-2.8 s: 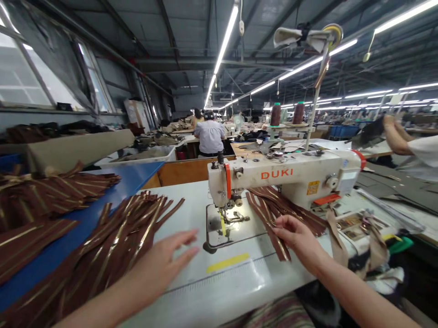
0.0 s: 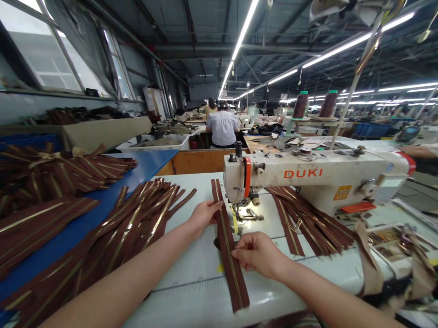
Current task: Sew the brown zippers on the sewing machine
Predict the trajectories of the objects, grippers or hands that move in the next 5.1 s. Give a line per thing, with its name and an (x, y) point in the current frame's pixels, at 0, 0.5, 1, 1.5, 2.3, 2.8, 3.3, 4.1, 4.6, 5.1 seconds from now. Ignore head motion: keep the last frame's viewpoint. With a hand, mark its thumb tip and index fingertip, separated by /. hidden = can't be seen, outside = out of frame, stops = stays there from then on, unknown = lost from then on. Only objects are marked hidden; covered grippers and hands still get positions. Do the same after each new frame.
brown zipper with gold teeth: (228, 244) (234, 238) (236, 243) (236, 244) (235, 231) (235, 232) (237, 231) stops
left hand: (229, 201)/(226, 209) (230, 234)/(236, 225) (235, 238)/(241, 223) (235, 238)/(240, 227) (235, 229)/(239, 221) (235, 230)/(239, 221) (237, 231)/(240, 223) (240, 232)/(242, 222) (241, 232)/(243, 222) (242, 243)/(243, 230)
right hand: (228, 253)/(237, 261) (238, 239)/(240, 243) (243, 236)/(238, 235) (241, 238)/(236, 239) (245, 207)/(245, 208) (233, 209)/(231, 205) (234, 207)/(231, 205) (236, 204)/(232, 205) unknown

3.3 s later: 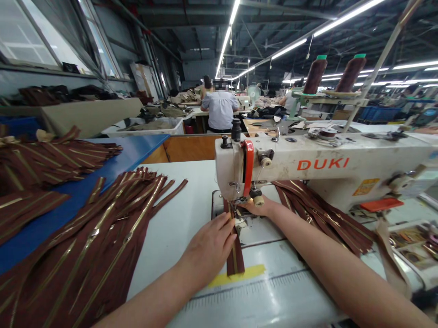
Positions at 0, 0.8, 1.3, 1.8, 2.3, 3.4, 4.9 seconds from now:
metal swing-away sewing guide: (242, 220) (244, 217) (245, 214) (246, 212) stops
left hand: (233, 233)/(237, 222) (237, 234)/(240, 221) (237, 234)/(240, 221) (239, 249)/(241, 232) (240, 286)/(249, 268) (243, 291)/(252, 273) (243, 292)/(254, 273)

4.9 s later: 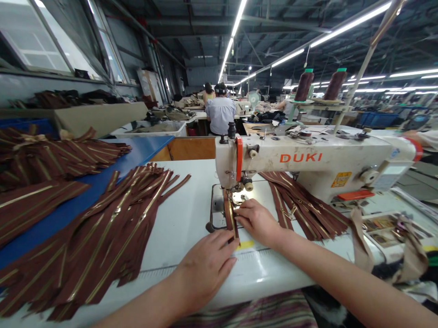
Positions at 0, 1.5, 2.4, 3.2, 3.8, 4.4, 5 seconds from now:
brown zipper with gold teeth: (230, 213) (229, 211) (228, 206) (229, 207) (227, 195) stops
left hand: (234, 256)/(244, 244) (234, 257)/(243, 241) (231, 242)/(237, 228) (227, 244)/(233, 230) (229, 221)/(232, 214) (228, 209)/(231, 206) (228, 208)/(231, 205)
right hand: (237, 217)/(234, 217) (235, 221)/(235, 220) (237, 220)/(236, 225) (238, 235)/(236, 235) (236, 216)/(235, 218) (235, 212)/(234, 215) (237, 210)/(235, 214)

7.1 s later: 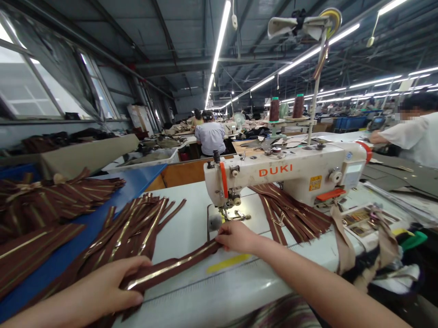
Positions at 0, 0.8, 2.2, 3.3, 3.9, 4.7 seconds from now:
brown zipper with gold teeth: (171, 267) (154, 285) (163, 279) (166, 276) (222, 292) (226, 286)
left hand: (136, 289)/(153, 267) (217, 244)/(222, 249) (217, 245)/(228, 241) (218, 245)/(226, 246) (224, 247)/(231, 249) (223, 246)/(232, 239)
right hand: (217, 241)/(221, 243) (231, 228)/(230, 231) (233, 231)/(232, 235) stops

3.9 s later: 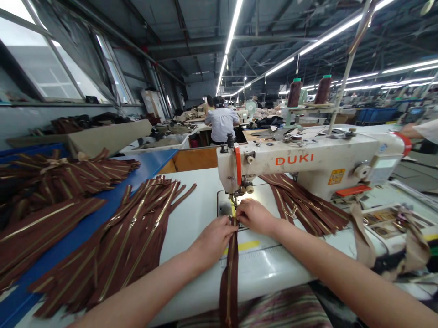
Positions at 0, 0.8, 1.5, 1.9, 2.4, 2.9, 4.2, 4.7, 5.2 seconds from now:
brown zipper with gold teeth: (230, 273) (234, 268) (238, 266) (239, 261) (239, 258) (239, 260) (242, 263) (249, 271) (250, 271)
left hand: (232, 232)/(239, 235) (232, 232)/(241, 225) (233, 225)/(241, 218) (233, 220)/(241, 213) (233, 221)/(241, 214) (234, 218)/(242, 215) (235, 230)/(242, 220) (248, 265)/(256, 252) (249, 258)/(257, 253)
right hand: (240, 217)/(238, 221) (244, 216)/(240, 220) (240, 228)/(241, 233) (240, 222)/(241, 228) (241, 222)/(242, 227) (241, 221)/(243, 227) (245, 222)/(242, 224) (253, 241)/(246, 246) (252, 241)/(247, 248)

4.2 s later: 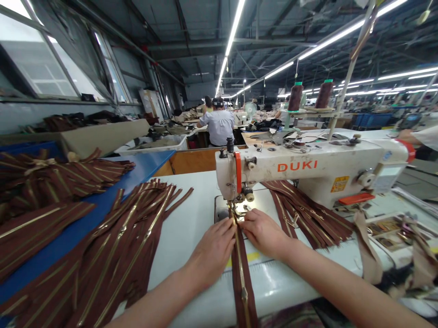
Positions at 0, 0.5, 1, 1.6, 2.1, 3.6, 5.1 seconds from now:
brown zipper with gold teeth: (242, 278) (250, 289) (250, 288) (249, 290) (247, 287) (244, 275) (225, 261)
left hand: (234, 240)/(241, 230) (248, 282)/(256, 266) (250, 274)/(258, 267) (243, 267)/(255, 268) (241, 254)/(248, 249) (236, 244)/(243, 239) (230, 254)/(232, 236)
right hand: (245, 231)/(242, 234) (254, 253)/(246, 259) (253, 253)/(247, 262) (250, 263)/(245, 263) (254, 257)/(251, 259) (246, 246)/(245, 246) (244, 225)/(240, 228)

